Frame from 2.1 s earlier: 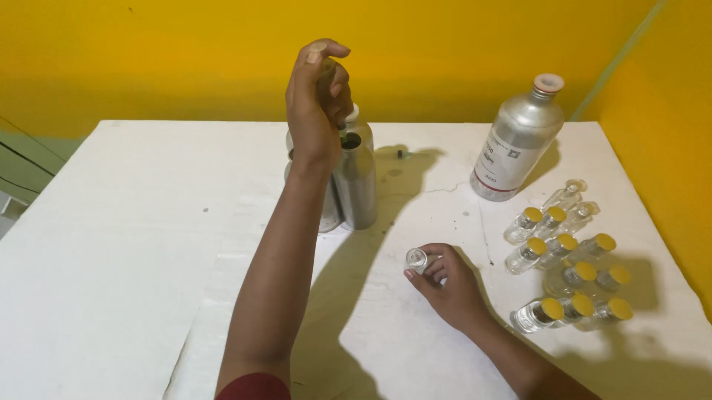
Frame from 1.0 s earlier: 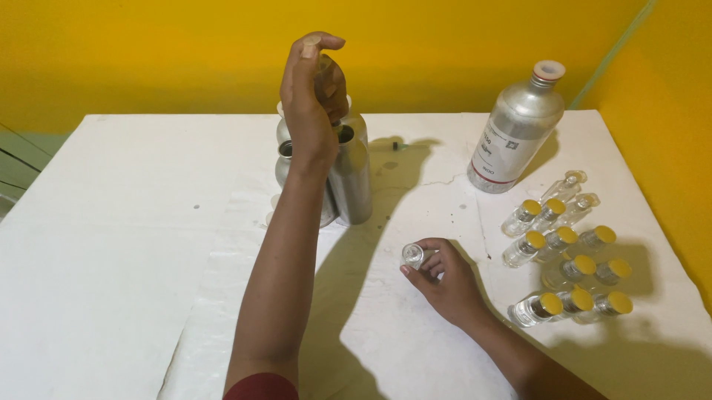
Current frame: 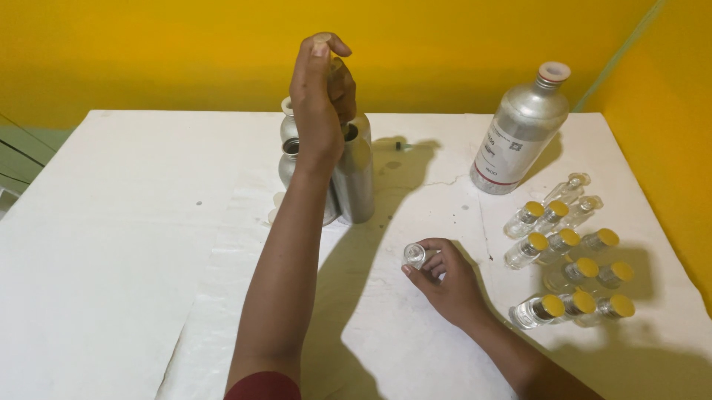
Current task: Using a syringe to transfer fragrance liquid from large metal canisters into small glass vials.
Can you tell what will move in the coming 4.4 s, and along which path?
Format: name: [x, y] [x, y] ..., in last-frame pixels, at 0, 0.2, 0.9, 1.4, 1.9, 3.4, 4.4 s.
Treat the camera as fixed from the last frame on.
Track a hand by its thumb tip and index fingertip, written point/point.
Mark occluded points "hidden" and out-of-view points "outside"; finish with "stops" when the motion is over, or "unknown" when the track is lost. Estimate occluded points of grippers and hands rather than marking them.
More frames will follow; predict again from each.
clear plastic syringe: [332, 80] [337, 81] [334, 78] [332, 78] [333, 78] [304, 90] [400, 178]
left hand: [315, 50]/[344, 57] [322, 50]/[352, 57] [317, 47]/[346, 48] [313, 47]/[346, 44] [315, 48]/[347, 39] [258, 65]/[223, 12] [386, 145]/[390, 123]

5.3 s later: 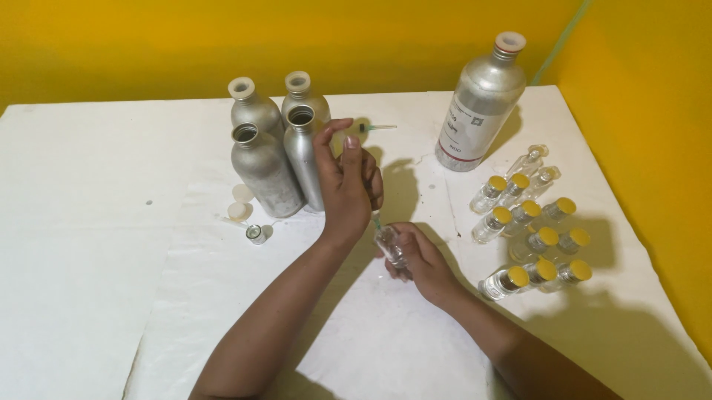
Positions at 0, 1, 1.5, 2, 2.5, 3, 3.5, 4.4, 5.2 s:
clear plastic syringe: [360, 173] [355, 173] [353, 175] [350, 172] [348, 170] [350, 171] [352, 172] [340, 181] [351, 184]
small clear glass vial: [392, 247] [384, 250] [382, 248] [383, 246] [381, 247] [380, 248] [380, 246] [398, 232] [392, 229]
left hand: [344, 141]/[347, 122] [338, 139]/[343, 122] [335, 143]/[336, 125] [330, 138]/[332, 122] [327, 136]/[333, 122] [330, 139]/[337, 125] [330, 132]/[343, 123] [299, 139]/[330, 185] [324, 142]/[344, 203]
right hand: [408, 230]/[384, 231] [370, 275]/[393, 241] [370, 265]/[387, 224] [369, 263]/[385, 223] [368, 264]/[382, 226] [367, 265]/[381, 229] [368, 263]/[382, 227] [424, 219]/[382, 214] [392, 238]/[397, 210]

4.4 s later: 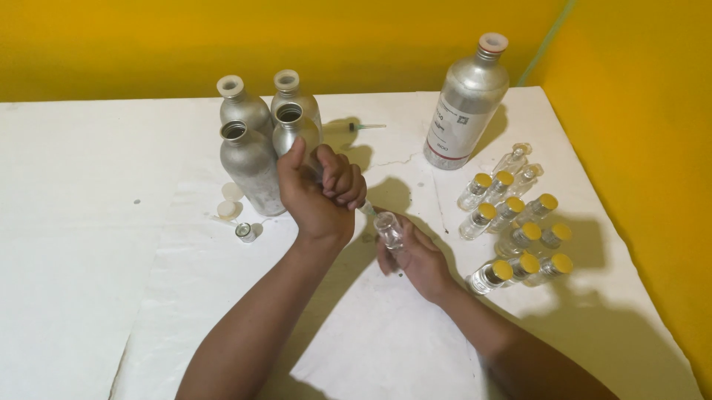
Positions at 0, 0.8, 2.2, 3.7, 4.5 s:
left hand: [291, 138]/[321, 184] [316, 141]/[335, 201] [302, 134]/[328, 140] [305, 134]/[322, 136] [304, 134]/[323, 135]
right hand: [414, 218]/[374, 214] [383, 238]/[389, 210] [413, 216]/[382, 212] [369, 252]/[384, 210] [374, 246]/[382, 212]

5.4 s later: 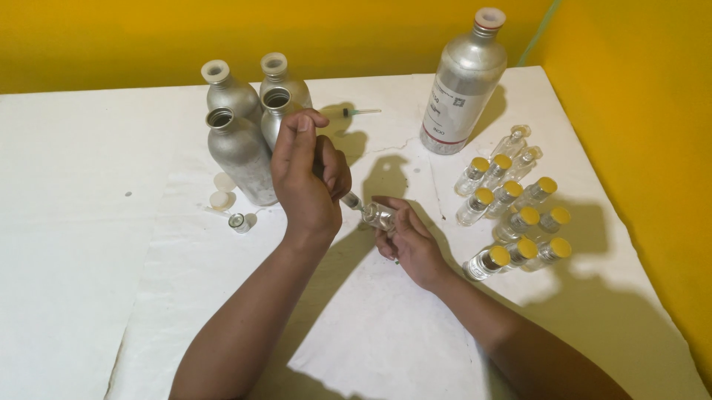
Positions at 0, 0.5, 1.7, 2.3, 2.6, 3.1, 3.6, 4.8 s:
clear plastic syringe: [324, 171] [321, 169] [318, 167] [319, 166] [318, 165] [317, 164] [315, 163] [207, 22]
left hand: [299, 121]/[319, 121] [292, 121]/[311, 120] [289, 117]/[308, 116] [289, 117]/[308, 116] [286, 116]/[306, 115] [285, 114]/[305, 114] [280, 109]/[308, 126] outside
right hand: [404, 208]/[377, 199] [403, 207]/[377, 198] [369, 239]/[382, 197] [369, 239]/[381, 197] [368, 239]/[382, 196] [368, 238]/[382, 196] [369, 238]/[383, 196] [374, 242]/[383, 200]

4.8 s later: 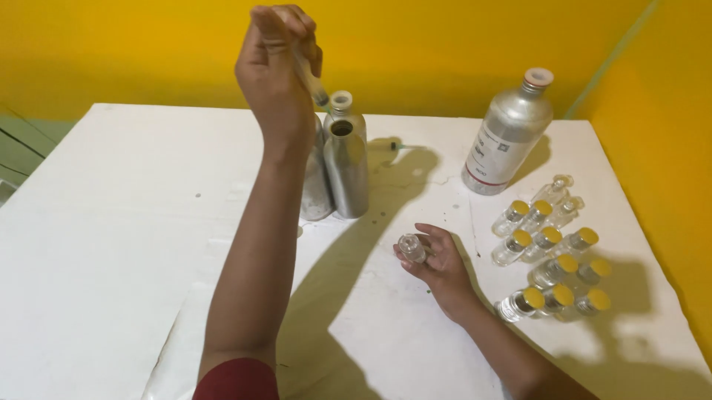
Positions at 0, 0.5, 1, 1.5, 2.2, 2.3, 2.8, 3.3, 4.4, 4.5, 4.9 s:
clear plastic syringe: [303, 67] [317, 75] [318, 77] [316, 72] [317, 72] [317, 72] [318, 76] [317, 75] [314, 53] stops
left hand: [256, 22]/[305, 34] [286, 28]/[326, 56] [284, 28]/[328, 48] [281, 24]/[328, 40] [282, 27]/[328, 36] [281, 30]/[327, 38] [286, 37]/[334, 35] [286, 36]/[332, 27] [281, 3]/outside [281, 2]/outside [272, 10]/outside

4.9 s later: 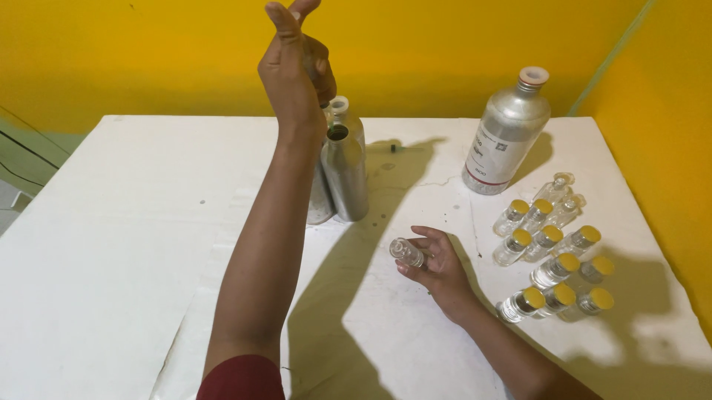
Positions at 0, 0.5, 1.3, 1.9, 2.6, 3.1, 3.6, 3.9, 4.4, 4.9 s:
clear plastic syringe: [309, 61] [264, 45] [345, 199] [356, 201] [355, 198] [354, 198] [360, 198] stops
left hand: [268, 20]/[322, 5] [203, 16]/[286, 22] [301, 163]/[340, 215] [331, 163]/[352, 213] [329, 164]/[347, 211] [331, 163]/[348, 211] [341, 163]/[355, 210] stops
right hand: [403, 272]/[414, 230] [406, 271]/[417, 231] [405, 267]/[420, 235] [403, 268]/[419, 236] [403, 268]/[418, 237] [401, 268]/[417, 238] [403, 268]/[419, 235] [403, 265]/[419, 236] [446, 236]/[412, 234] [445, 236]/[411, 236]

